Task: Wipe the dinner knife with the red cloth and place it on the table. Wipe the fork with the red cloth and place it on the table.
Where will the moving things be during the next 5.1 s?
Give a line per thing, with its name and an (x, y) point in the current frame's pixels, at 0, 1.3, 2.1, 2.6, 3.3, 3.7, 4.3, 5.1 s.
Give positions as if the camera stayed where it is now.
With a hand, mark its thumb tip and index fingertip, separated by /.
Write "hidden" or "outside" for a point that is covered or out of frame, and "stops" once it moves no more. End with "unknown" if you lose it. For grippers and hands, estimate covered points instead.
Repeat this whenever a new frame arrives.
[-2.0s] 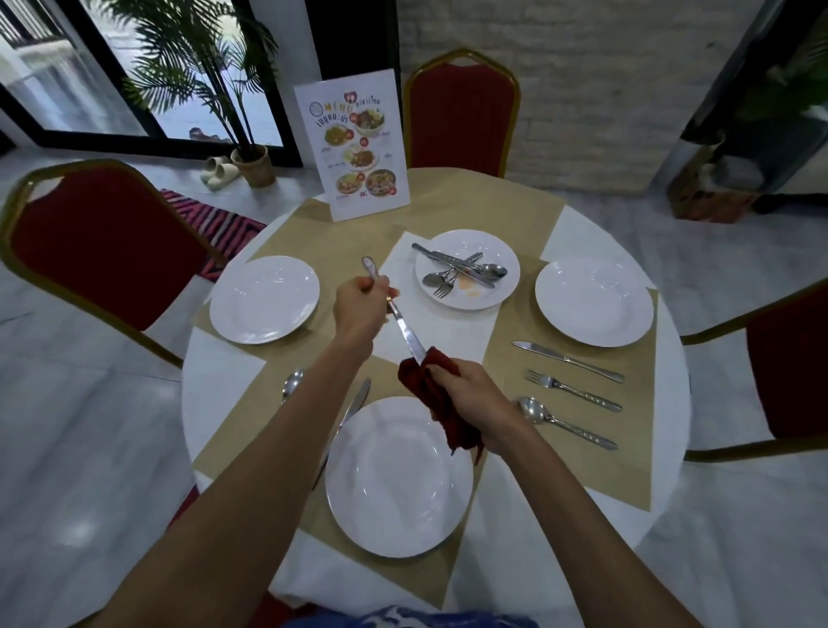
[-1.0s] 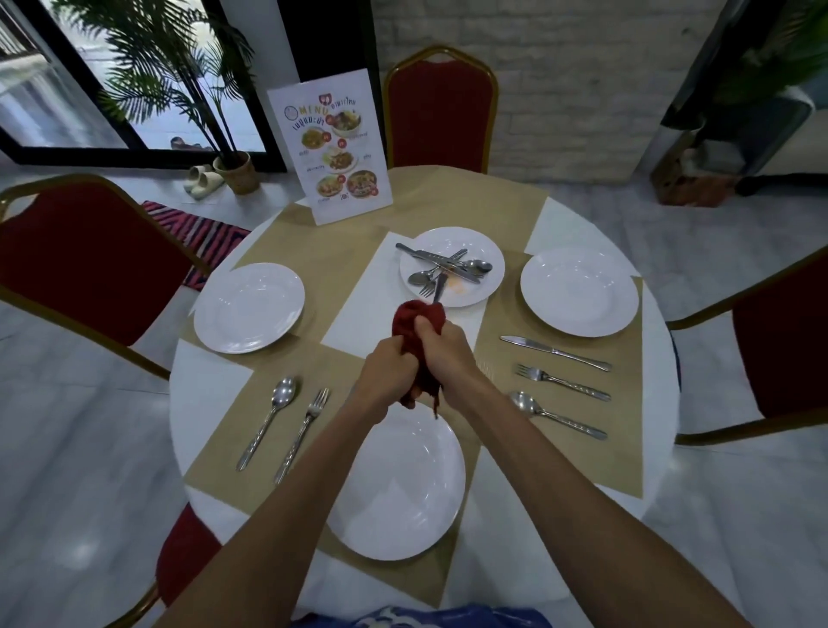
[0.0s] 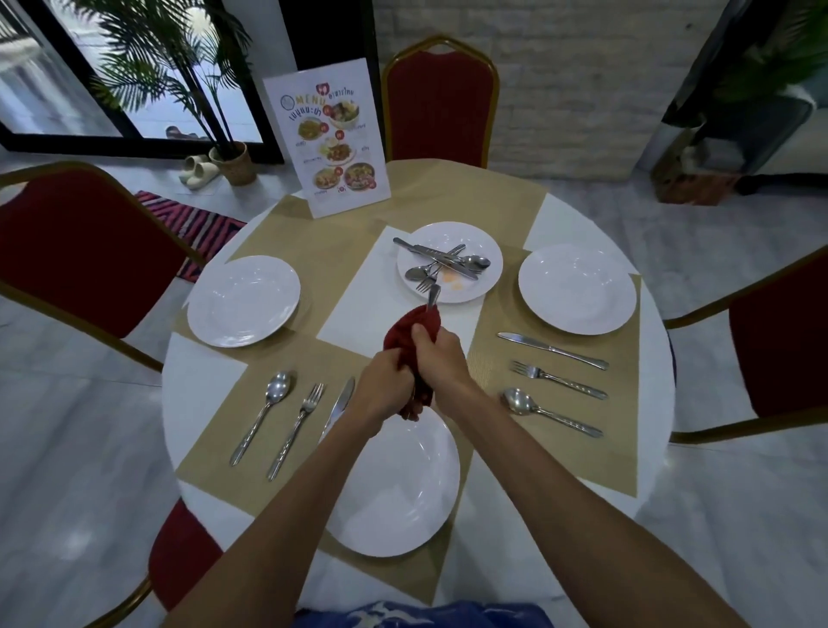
red cloth: (410, 347) (395, 394) (381, 350) (340, 276) (329, 276) (327, 281) (351, 274) (463, 309)
silver dinner knife: (430, 307) (375, 321) (319, 290) (286, 252) (291, 250) (281, 254) (284, 259) (291, 262)
left hand: (407, 365)/(423, 378) (373, 307)/(386, 317) (325, 294)/(329, 290) (290, 253)/(290, 252) (291, 251)/(293, 251) (304, 265)/(296, 269) (313, 265)/(303, 269) (420, 268)/(410, 261)
right hand: (422, 326)/(415, 338) (388, 353)/(377, 362) (371, 316)/(362, 323) (337, 255)/(335, 264) (325, 261)/(326, 263) (321, 266)/(327, 271) (348, 258)/(351, 264) (485, 272)/(480, 278)

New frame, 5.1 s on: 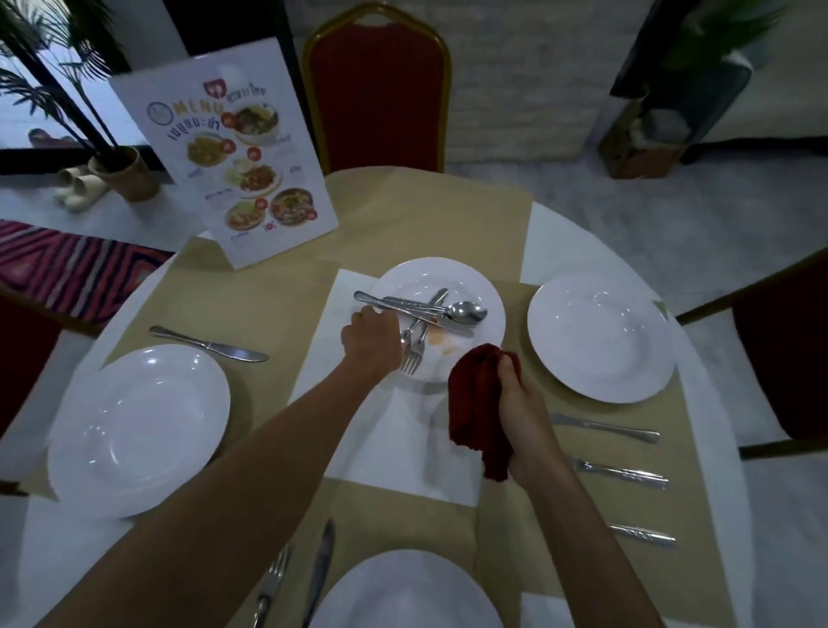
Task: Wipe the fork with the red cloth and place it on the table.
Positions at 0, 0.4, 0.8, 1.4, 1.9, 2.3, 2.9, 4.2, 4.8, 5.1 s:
red cloth: (477, 407) (472, 420) (435, 468) (495, 407) (467, 489) (444, 508) (411, 534) (344, 373) (265, 323) (260, 329)
silver spoon: (410, 330) (392, 344) (422, 387) (461, 448) (489, 531) (493, 579) (446, 546) (256, 361) (216, 299) (227, 307)
left hand: (400, 336)/(384, 325) (391, 376)/(382, 384) (390, 415)/(394, 425) (477, 469)/(478, 483) (450, 418)/(470, 405) (434, 437)/(455, 454) (362, 459)/(387, 452) (241, 368)/(261, 383) (226, 300)/(206, 292) (233, 303)/(207, 300)
right hand: (504, 354)/(491, 354) (485, 385)/(474, 398) (435, 446)/(425, 435) (504, 384)/(504, 382) (464, 435)/(447, 456) (435, 449)/(413, 484) (402, 509)/(396, 482) (343, 303)/(326, 349) (253, 299)/(259, 304) (250, 304)/(262, 311)

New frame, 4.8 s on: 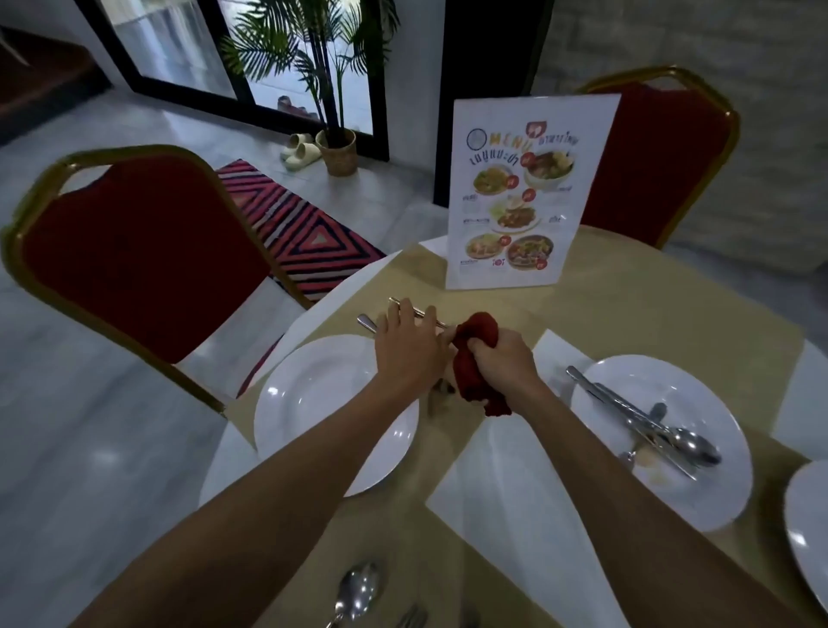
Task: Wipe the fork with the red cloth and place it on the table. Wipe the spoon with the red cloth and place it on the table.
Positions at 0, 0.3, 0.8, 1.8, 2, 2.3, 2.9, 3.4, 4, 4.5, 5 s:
red cloth: (475, 364) (455, 361) (486, 350) (518, 367) (581, 415) (661, 491) (716, 575) (710, 598) outside outside outside
silver spoon: (430, 317) (424, 322) (444, 309) (442, 295) (451, 300) stops
silver fork: (643, 436) (643, 436) (643, 436) (643, 436) (641, 439) (637, 442) (631, 449) (639, 475) (739, 620) outside outside
left hand: (448, 327)/(426, 308) (439, 324)/(412, 309) (456, 308)/(420, 281) (468, 309)/(447, 297) (528, 356)/(532, 369) (596, 396)/(609, 391) (635, 451)/(616, 440) (636, 497)/(624, 508) (732, 595)/(723, 610) outside outside
right hand: (476, 337)/(474, 342) (459, 334)/(460, 342) (493, 324)/(493, 332) (526, 340)/(530, 348) (587, 382)/(591, 389) (666, 454)/(664, 460) (731, 536)/(719, 535) (770, 570)/(716, 563) (768, 600)/(748, 580) outside outside

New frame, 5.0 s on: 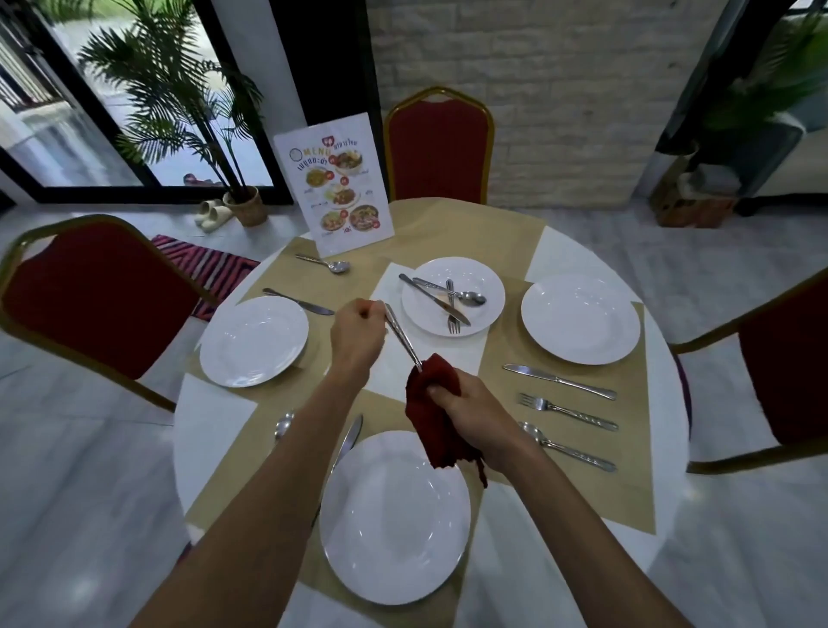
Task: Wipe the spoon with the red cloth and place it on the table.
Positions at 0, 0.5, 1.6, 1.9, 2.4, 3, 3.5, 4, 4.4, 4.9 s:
red cloth: (436, 414) (452, 418) (423, 418) (411, 416) (399, 424) (374, 308) (337, 295) (338, 298) (354, 288) (386, 290)
silver fork: (414, 356) (395, 317) (408, 364) (397, 364) (335, 317) (311, 290) (299, 270) (300, 275) (305, 277) (307, 277)
left hand: (379, 302)/(386, 315) (394, 299)/(394, 303) (394, 321)/(390, 338) (383, 330)/(382, 346) (342, 318)/(358, 323) (311, 292)/(320, 289) (315, 274)/(305, 264) (319, 279)/(302, 273) (320, 280)/(300, 270) (357, 274)/(357, 269)
right hand: (431, 385)/(416, 382) (455, 381)/(440, 391) (416, 376)/(405, 383) (403, 378)/(388, 380) (390, 393)/(379, 400) (354, 294)/(360, 302) (329, 280)/(336, 283) (331, 282)/(341, 285) (350, 273)/(353, 278) (390, 264)/(387, 270)

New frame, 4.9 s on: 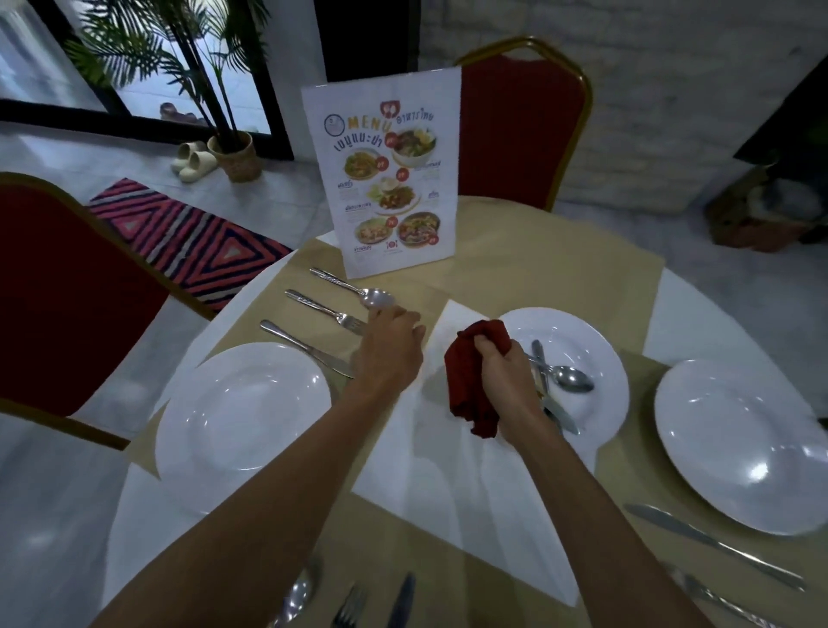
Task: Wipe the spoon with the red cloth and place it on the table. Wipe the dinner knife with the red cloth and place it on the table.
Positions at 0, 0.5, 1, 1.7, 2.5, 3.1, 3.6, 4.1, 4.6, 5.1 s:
red cloth: (471, 377) (607, 468) (647, 515) (648, 531) outside outside outside outside outside (789, 346)
silver dinner knife: (543, 399) (529, 383) (586, 397) (653, 567) outside outside outside outside outside (784, 343)
left hand: (416, 329)/(414, 317) (499, 371)/(512, 364) (541, 403)/(537, 401) (627, 589)/(631, 584) outside outside outside outside outside (754, 362)/(747, 348)
right hand: (482, 336)/(475, 342) (597, 429)/(594, 426) (708, 479)/(658, 469) (660, 494)/(647, 486) (781, 605)/(759, 598) outside outside outside outside (782, 326)/(764, 330)

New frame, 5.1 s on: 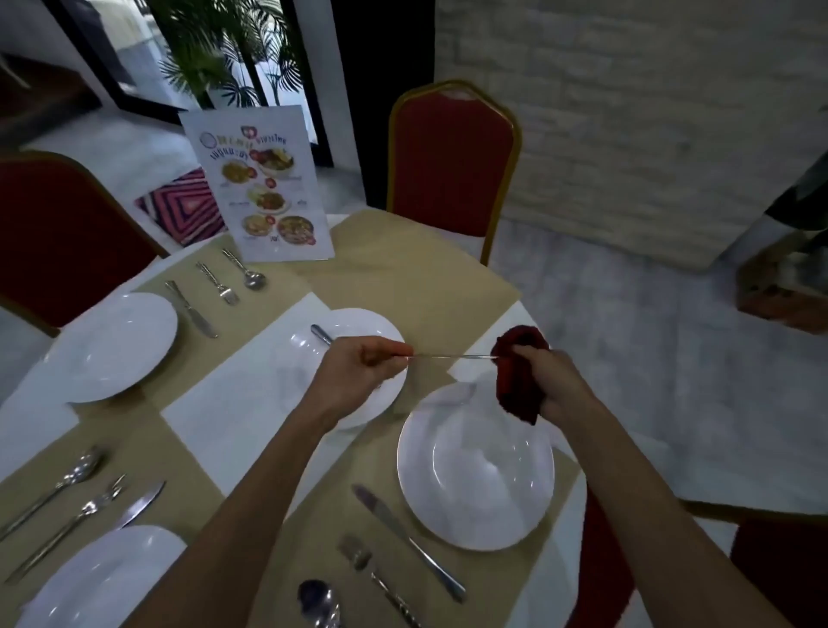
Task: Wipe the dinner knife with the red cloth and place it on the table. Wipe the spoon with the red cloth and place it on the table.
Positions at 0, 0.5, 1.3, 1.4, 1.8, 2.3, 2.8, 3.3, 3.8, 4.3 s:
red cloth: (517, 373) (492, 264) (453, 261) (450, 260) (453, 241) (438, 282) (407, 354) (405, 408) (421, 413) (333, 452)
silver dinner knife: (455, 356) (451, 280) (416, 273) (413, 273) (408, 276) stops
silver spoon: (326, 338) (326, 338) (326, 338) (326, 338) (326, 338) (326, 338) (326, 338) (350, 350) (337, 341) (320, 388)
left hand: (404, 361)/(408, 350) (423, 307)/(430, 306) (388, 290)/(386, 299) (384, 290)/(384, 297) (382, 295)/(377, 304) (368, 290)/(365, 290) (328, 342)/(315, 364) (342, 323)/(333, 351) (324, 327)/(323, 337) (326, 377)/(326, 382)
right hand: (511, 353)/(505, 355) (484, 246)/(485, 249) (447, 248)/(449, 248) (442, 249)/(444, 249) (451, 235)/(454, 232) (429, 254)/(433, 262) (392, 332)/(393, 342) (408, 368)/(399, 389) (442, 380)/(412, 404) (320, 435)/(307, 437)

